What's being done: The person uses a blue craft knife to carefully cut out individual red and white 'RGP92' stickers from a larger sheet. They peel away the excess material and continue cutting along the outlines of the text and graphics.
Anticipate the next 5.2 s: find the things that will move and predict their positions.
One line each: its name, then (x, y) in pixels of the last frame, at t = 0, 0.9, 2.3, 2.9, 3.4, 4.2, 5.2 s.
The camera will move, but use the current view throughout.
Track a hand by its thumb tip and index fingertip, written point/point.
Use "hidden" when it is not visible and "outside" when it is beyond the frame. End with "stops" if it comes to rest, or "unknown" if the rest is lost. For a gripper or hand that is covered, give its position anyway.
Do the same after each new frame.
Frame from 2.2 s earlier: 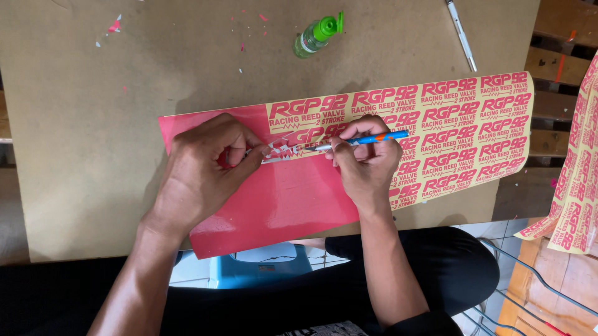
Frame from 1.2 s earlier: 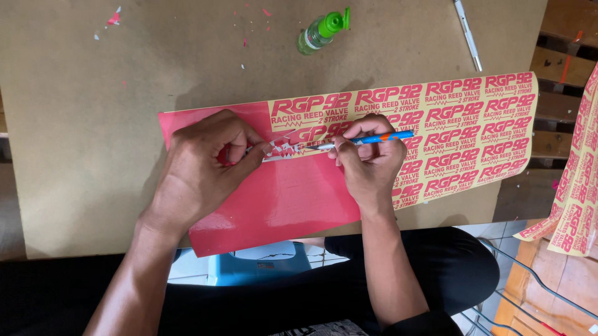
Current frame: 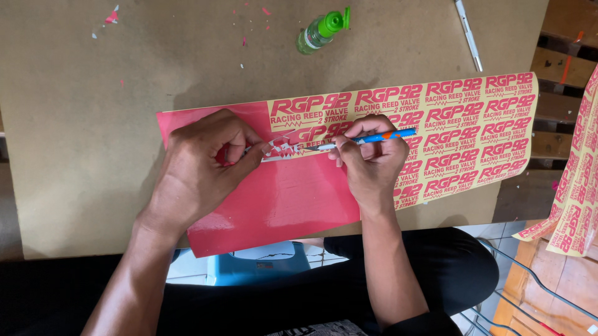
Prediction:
blue craft knife: (361, 140) (358, 143) (383, 122) (363, 133) (354, 141) (360, 139) (365, 136)
red and white strip of excess vinyl: (282, 148) (281, 149) (274, 149) (274, 151) (273, 151) (269, 149) (268, 149)
left hand: (261, 146)/(220, 164) (262, 145)/(219, 165) (245, 143)/(215, 164) (245, 146)/(213, 166) (248, 145)/(212, 162) (240, 146)/(204, 163) (233, 147)/(203, 164)
right hand: (340, 135)/(351, 137) (337, 137)/(348, 139) (369, 120)/(378, 117) (345, 128)/(356, 129) (330, 134)/(344, 137) (338, 132)/(350, 136) (345, 128)/(357, 132)

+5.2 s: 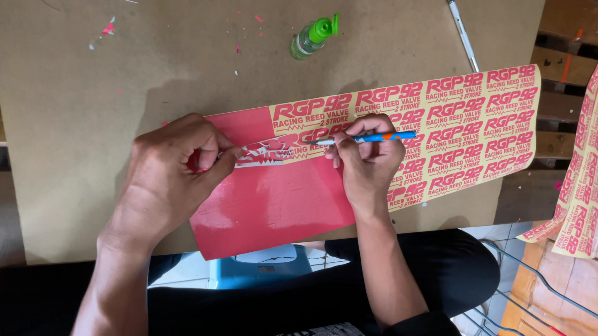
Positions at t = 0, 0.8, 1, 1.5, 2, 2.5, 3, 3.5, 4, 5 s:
blue craft knife: (360, 139) (356, 139) (354, 137) (354, 138) (353, 136) (348, 141) (343, 140) (344, 136) (356, 139) (357, 138)
red and white strip of excess vinyl: (262, 154) (266, 154) (265, 154) (265, 153) (263, 153) (263, 154) (263, 154) (262, 154) (254, 154) (238, 154)
left hand: (227, 153)/(197, 170) (229, 152)/(201, 170) (229, 153)/(202, 170) (226, 153)/(198, 170) (226, 153)/(199, 168) (226, 153)/(199, 168) (226, 154)/(199, 171) (224, 154)/(201, 169) (221, 151)/(189, 170) (210, 143)/(168, 163)
right hand: (340, 132)/(351, 135) (335, 132)/(347, 136) (334, 132)/(345, 133) (333, 132)/(345, 136) (334, 131)/(344, 132) (325, 136)/(337, 138) (322, 135)/(333, 137) (324, 131)/(336, 133) (336, 134)/(349, 136) (337, 133)/(351, 137)

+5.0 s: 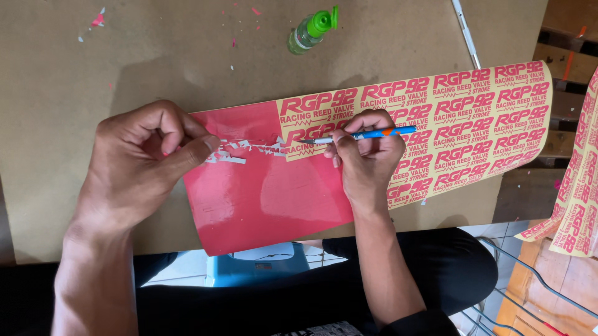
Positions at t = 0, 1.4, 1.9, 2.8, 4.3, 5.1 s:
blue craft knife: (358, 135) (351, 130) (352, 114) (338, 142) outside outside
red and yellow RGP92 sticker sheet: (361, 152) (361, 155) (388, 153) stops
red and white strip of excess vinyl: (235, 150) (102, 118) outside outside outside outside
left hand: (207, 138)/(164, 159) (66, 116)/(59, 119) outside outside outside outside
right hand: (337, 130)/(352, 134) (332, 125)/(343, 129) (334, 111)/(348, 110) (329, 137)/(324, 129) outside outside

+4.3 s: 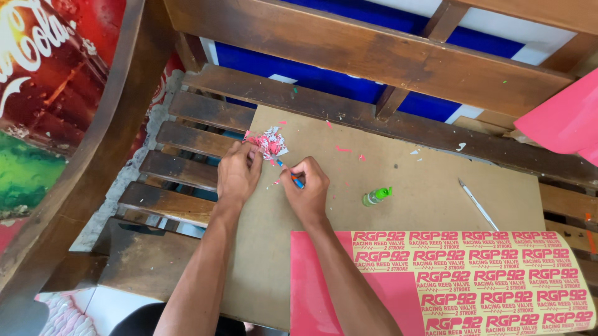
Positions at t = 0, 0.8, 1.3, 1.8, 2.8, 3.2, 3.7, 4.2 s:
blue craft knife: (287, 172) (278, 177) stops
left hand: (262, 152)/(259, 156) (261, 150)/(256, 155) (262, 150)/(256, 156) (249, 140)/(255, 156) stops
right hand: (287, 167)/(294, 173) (277, 173)/(285, 183) (274, 175)/(282, 186) (279, 172)/(284, 183) (270, 174)/(277, 182) stops

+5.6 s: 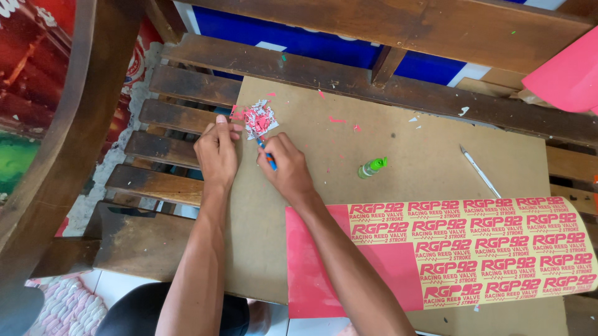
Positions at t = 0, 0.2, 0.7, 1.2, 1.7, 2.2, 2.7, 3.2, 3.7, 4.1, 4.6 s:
blue craft knife: (264, 149) (276, 143) (349, 143) (517, 243) (446, 228) (443, 228) (443, 228) (444, 228) (445, 231) (446, 230) (450, 236)
red and yellow RGP92 sticker sheet: (437, 256) (437, 256) (437, 256) (432, 263) (424, 249) (421, 248) (422, 249) (419, 250) (427, 255) stops
left hand: (221, 117)/(242, 128) (212, 118)/(235, 129) (220, 128)/(224, 136) (350, 236)/(345, 221) (350, 247)/(347, 229) (351, 246)/(352, 236) (352, 245)/(353, 233) (350, 246)/(353, 239) (347, 233)/(331, 234) (344, 227)/(339, 229) (342, 223)/(349, 226)
right hand: (262, 149)/(269, 155) (276, 141)/(283, 145) (330, 142)/(343, 129) (513, 244)/(515, 242) (440, 224)/(439, 220) (439, 225)/(437, 221) (440, 226)/(438, 222) (440, 225)/(438, 222) (440, 226)/(439, 223) (439, 226)/(438, 223) (446, 232)/(444, 228)

